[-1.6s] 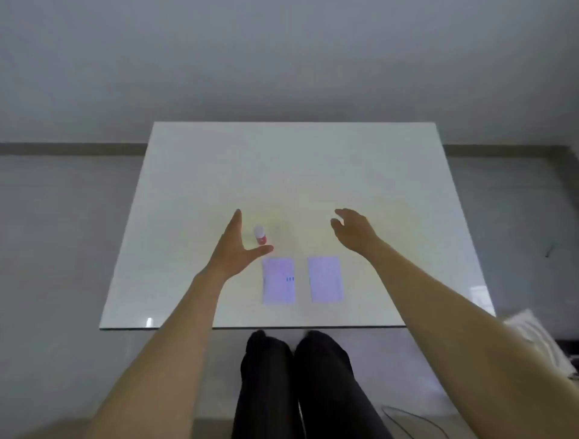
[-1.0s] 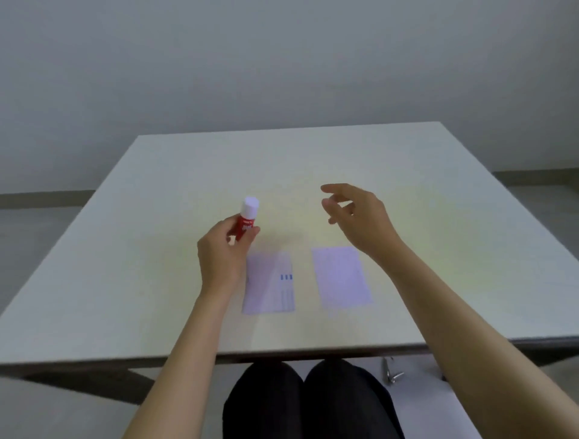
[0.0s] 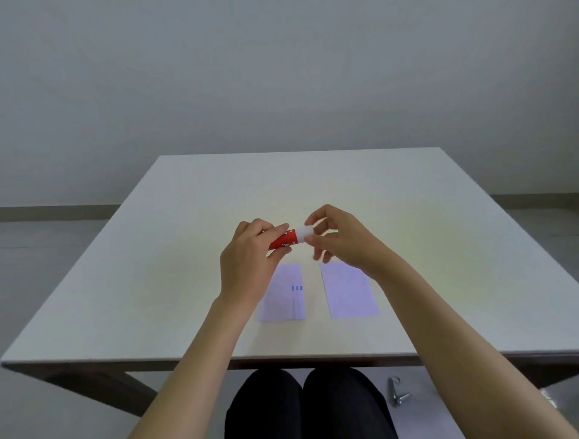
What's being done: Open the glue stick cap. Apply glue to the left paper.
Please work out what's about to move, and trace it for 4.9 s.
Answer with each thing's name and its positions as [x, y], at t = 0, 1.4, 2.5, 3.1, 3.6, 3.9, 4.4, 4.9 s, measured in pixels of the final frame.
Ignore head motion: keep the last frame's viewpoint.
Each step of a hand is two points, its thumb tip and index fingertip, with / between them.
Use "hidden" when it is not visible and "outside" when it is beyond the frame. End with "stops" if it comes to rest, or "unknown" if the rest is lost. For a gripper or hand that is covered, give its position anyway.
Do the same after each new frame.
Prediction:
red and white glue stick: [288, 238] [280, 236] [268, 252] [290, 258] [296, 261] [292, 281] [314, 271] [326, 285]
white glue stick cap: [305, 234] [371, 235] stops
left hand: [287, 246]/[286, 224] [288, 230]/[284, 232] [278, 250]/[279, 242] [270, 311]/[267, 262] stops
right hand: [304, 234]/[308, 231] [300, 238]/[295, 262] [288, 250]/[269, 265] [286, 262]/[284, 260] [291, 265]/[290, 261] [286, 287]/[282, 280] [311, 276]/[306, 272] [327, 287]/[319, 288]

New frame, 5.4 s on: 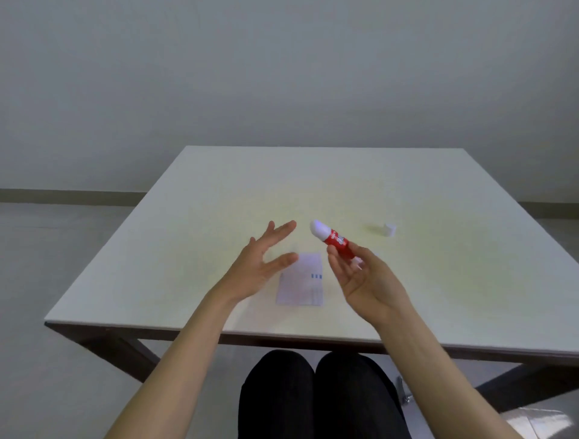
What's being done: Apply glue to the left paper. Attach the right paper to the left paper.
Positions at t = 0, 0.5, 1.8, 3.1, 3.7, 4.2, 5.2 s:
red and white glue stick: [337, 242] [276, 203] [266, 212] stops
paper slip with printed text and blue marks: [301, 279] [301, 279] [330, 247] [371, 278] [365, 281] [335, 274] [332, 274]
left hand: [298, 252]/[297, 221] [282, 199]/[279, 208] [268, 216]/[269, 220] [353, 275]/[346, 277] [350, 278]/[341, 253] [319, 292]/[313, 253] [317, 291]/[315, 252]
right hand: [345, 243]/[341, 245] [320, 270]/[312, 265] [361, 232]/[358, 241] [390, 280]/[389, 285] [386, 283]/[383, 277] [352, 271]/[348, 262] [310, 286]/[315, 252]

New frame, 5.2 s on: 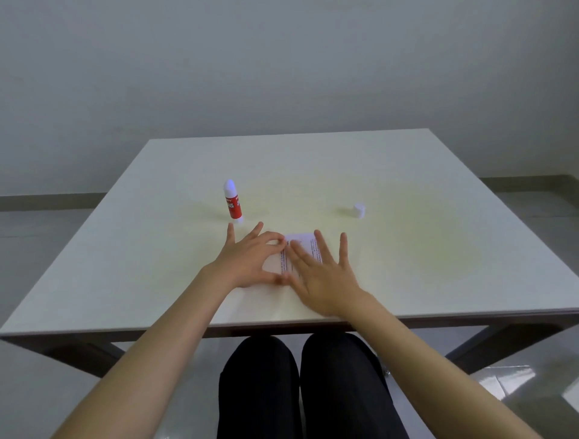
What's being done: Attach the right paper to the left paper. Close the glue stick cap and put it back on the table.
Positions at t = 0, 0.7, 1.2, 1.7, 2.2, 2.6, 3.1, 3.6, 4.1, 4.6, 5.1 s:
red and white glue stick: [233, 203] [233, 203] [233, 203] [233, 203] [234, 202] [269, 188] [280, 194] [282, 200] [282, 200] [260, 208] [274, 213]
white glue stick cap: [359, 210] [359, 210] [359, 210] [359, 210] [359, 210] [359, 210] [359, 210] [359, 210] [359, 210] [332, 207] [299, 203]
left hand: [290, 277]/[288, 239] [292, 279]/[287, 241] [289, 279]/[287, 240] [286, 263]/[280, 231] [239, 197]/[242, 213] [273, 182]/[279, 181] [285, 186]/[286, 188] [286, 192]/[289, 194] [285, 189]/[289, 194] [272, 209]/[271, 198] [284, 216]/[282, 196]
right hand: [282, 273]/[286, 239] [295, 273]/[312, 235] [296, 258]/[308, 224] [297, 264]/[305, 228] [308, 239]/[306, 225] [291, 197]/[271, 216] [303, 197]/[280, 221] [298, 205]/[286, 222] [298, 205]/[289, 220] [357, 211]/[351, 196] [300, 209]/[299, 196]

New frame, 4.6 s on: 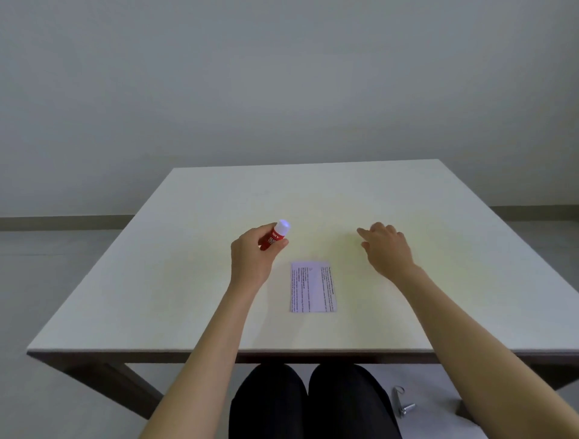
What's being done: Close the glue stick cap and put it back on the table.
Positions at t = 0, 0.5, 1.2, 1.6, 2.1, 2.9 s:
red and white glue stick: [273, 236] [286, 242] [290, 252] [292, 253] [271, 232] [256, 232]
white glue stick cap: [342, 236] [310, 233] [304, 248] [306, 248] [267, 212] [253, 217]
left hand: [284, 238]/[284, 227] [296, 245]/[294, 225] [299, 256]/[298, 241] [302, 260]/[301, 240] [277, 228]/[266, 229] [272, 251]/[237, 221]
right hand: [367, 240]/[361, 225] [311, 239]/[311, 226] [302, 232]/[319, 256] [302, 236]/[310, 247] [330, 229]/[331, 257] [328, 269]/[325, 275]

